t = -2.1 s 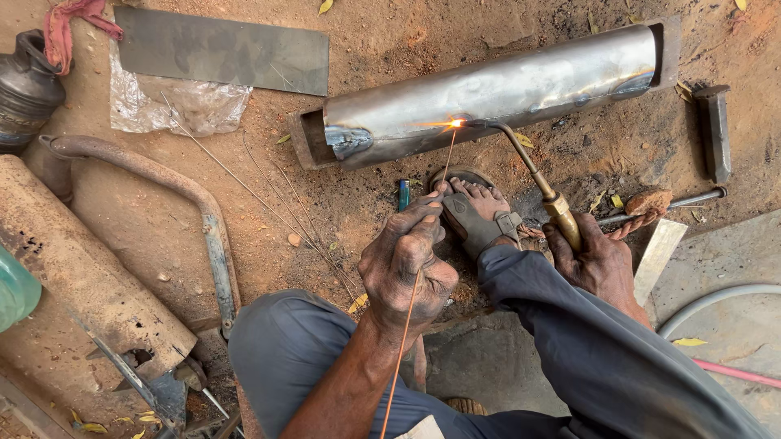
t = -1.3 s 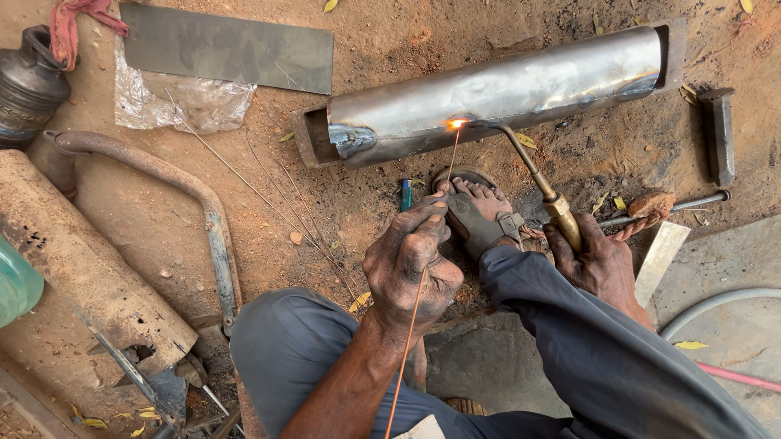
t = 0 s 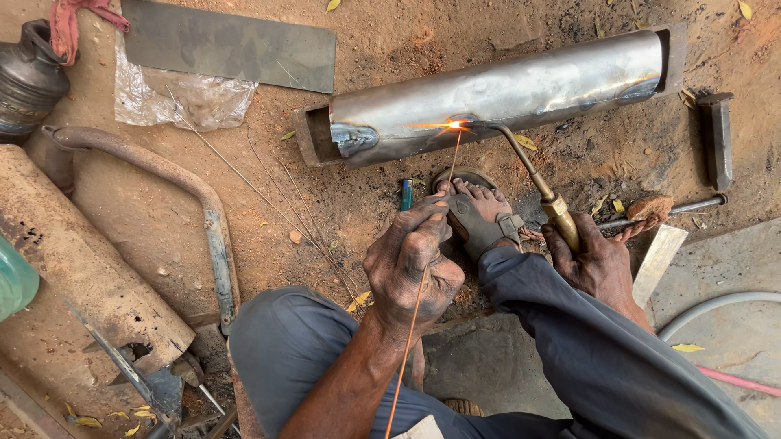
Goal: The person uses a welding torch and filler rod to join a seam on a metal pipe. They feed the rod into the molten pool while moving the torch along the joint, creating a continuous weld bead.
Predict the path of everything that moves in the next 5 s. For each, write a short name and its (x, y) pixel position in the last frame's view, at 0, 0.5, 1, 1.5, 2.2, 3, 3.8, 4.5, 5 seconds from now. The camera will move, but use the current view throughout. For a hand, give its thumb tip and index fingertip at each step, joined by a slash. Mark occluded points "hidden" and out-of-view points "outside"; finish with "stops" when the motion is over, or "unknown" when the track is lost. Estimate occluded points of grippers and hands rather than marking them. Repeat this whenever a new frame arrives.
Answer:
long copper-colored filler rod: (421, 285) (420, 285) (418, 288) (410, 296) (408, 292) (408, 293) (411, 293) (413, 292) (385, 294)
left hand: (437, 227)/(439, 217) (433, 224)/(436, 218) (431, 227)/(436, 220) (425, 231)/(432, 214) (422, 231)/(431, 212) (427, 228)/(432, 215) (426, 230)/(432, 215) (428, 226)/(434, 214) (426, 220)/(417, 212)

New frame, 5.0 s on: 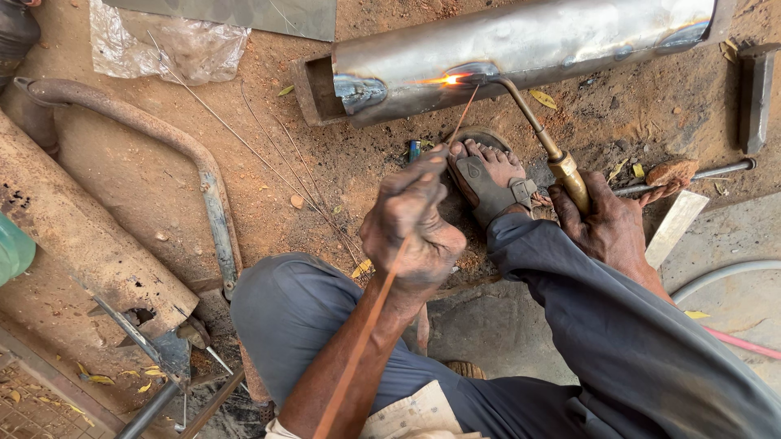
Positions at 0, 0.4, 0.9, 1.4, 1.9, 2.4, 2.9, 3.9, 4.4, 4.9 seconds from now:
brass gas welding torch: (556, 156) (576, 162) (559, 161) (553, 160) (554, 161) (551, 160) (549, 159) stops
long copper-colored filler rod: (397, 263) (254, 240) (231, 235) (226, 240) (222, 245) (222, 244) (222, 247) (214, 260) stops
left hand: (440, 185)/(432, 177) (338, 179)/(313, 176) (344, 164)/(320, 163) (340, 163)/(319, 162) (343, 165)/(320, 164) (344, 164)/(320, 163) (342, 164)/(319, 163) (334, 168)/(314, 168) stops
right hand: (556, 193)/(572, 188) (558, 195)/(566, 189) (545, 207)/(562, 188) (547, 203)/(564, 200) (548, 200)/(565, 193) (548, 199)/(563, 193) (547, 198)/(561, 188) stops

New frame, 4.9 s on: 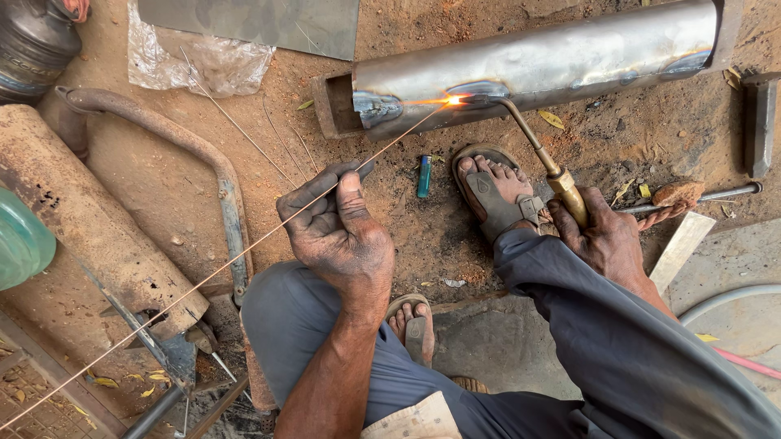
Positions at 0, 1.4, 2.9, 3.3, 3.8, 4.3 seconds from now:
brass gas welding torch: (555, 172) (552, 171) (575, 165) (554, 172) stops
long copper-colored filler rod: (231, 261) (221, 262) (227, 280) (228, 270) (232, 262) (235, 264)
left hand: (349, 180)/(330, 180) (337, 180)/(320, 181) (311, 216)/(292, 214) (333, 192)/(315, 191) (335, 187)/(320, 185) (341, 187)/(326, 184)

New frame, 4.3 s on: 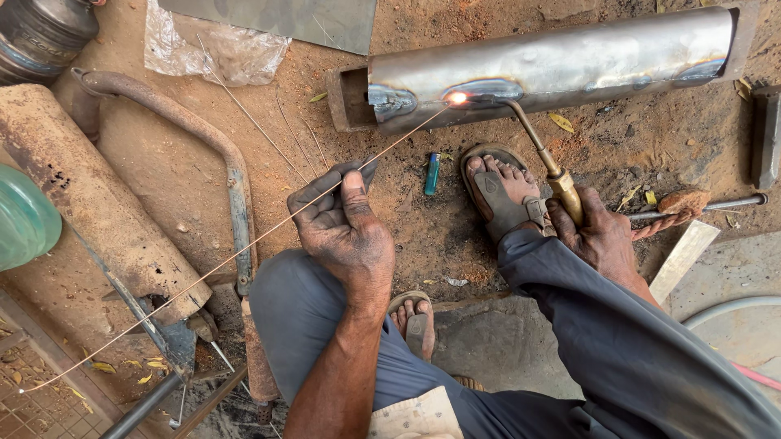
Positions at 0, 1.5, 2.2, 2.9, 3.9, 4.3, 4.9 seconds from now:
brass gas welding torch: (556, 173) (553, 170) (550, 170) (547, 167) stops
long copper-colored filler rod: (244, 251) (241, 261) (235, 266) (230, 275) (227, 266) stops
left hand: (352, 179)/(337, 176) (351, 183)/(335, 181) (345, 185)/(328, 183) (343, 185)/(325, 183) stops

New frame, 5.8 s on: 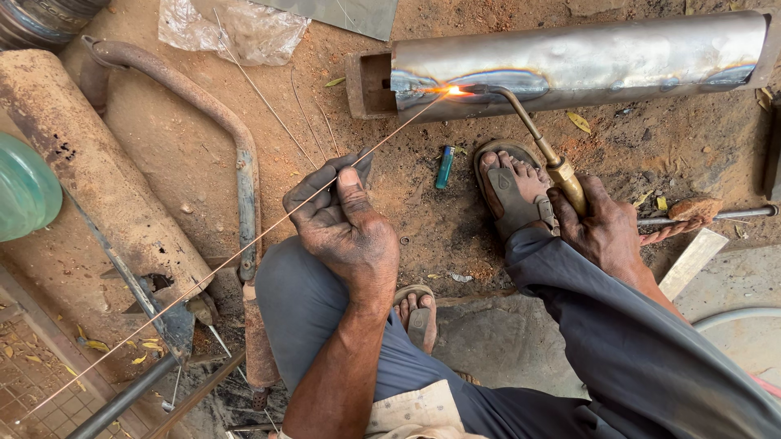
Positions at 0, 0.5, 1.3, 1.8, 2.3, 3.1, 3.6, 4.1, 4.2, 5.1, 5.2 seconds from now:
brass gas welding torch: (556, 161) (555, 161) (552, 161) (551, 161) (550, 161) (558, 159) (545, 161) stops
long copper-colored filler rod: (238, 252) (237, 255) (234, 258) (226, 262) (226, 264) (226, 260) stops
right hand: (553, 195)/(568, 183) (553, 195)/(567, 183) (553, 196)/(565, 183) (552, 195)/(565, 179) (551, 193)/(565, 179) (553, 193)/(565, 188) (545, 196)/(558, 178) stops

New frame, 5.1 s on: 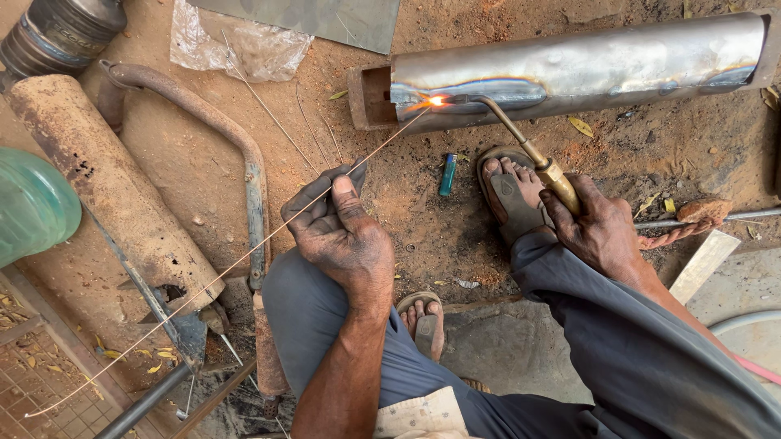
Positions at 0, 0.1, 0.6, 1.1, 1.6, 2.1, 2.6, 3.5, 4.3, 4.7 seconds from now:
brass gas welding torch: (544, 165) (543, 165) (542, 165) (540, 164) (539, 165) (532, 167) (615, 182) (603, 215) (597, 212) (595, 210)
long copper-colored filler rod: (234, 265) (234, 264) (236, 262) (235, 265) (233, 269) (252, 252) (323, 221) (394, 184) (394, 187) (401, 183)
left hand: (342, 183)/(327, 181) (341, 185)/(326, 181) (340, 182)/(325, 180) (337, 184)/(320, 181) (332, 186)/(315, 181) (331, 185)/(310, 183) (376, 180)/(355, 186) (467, 155)/(444, 153) (467, 156)/(449, 158) (465, 155)/(448, 151)
right hand: (548, 200)/(557, 180) (546, 200)/(558, 180) (546, 200)/(558, 180) (545, 199)/(556, 179) (545, 198)/(555, 177) (543, 203)/(551, 175) (595, 204)/(604, 190) (583, 255)/(590, 249) (581, 247)/(595, 234) (579, 243)/(591, 235)

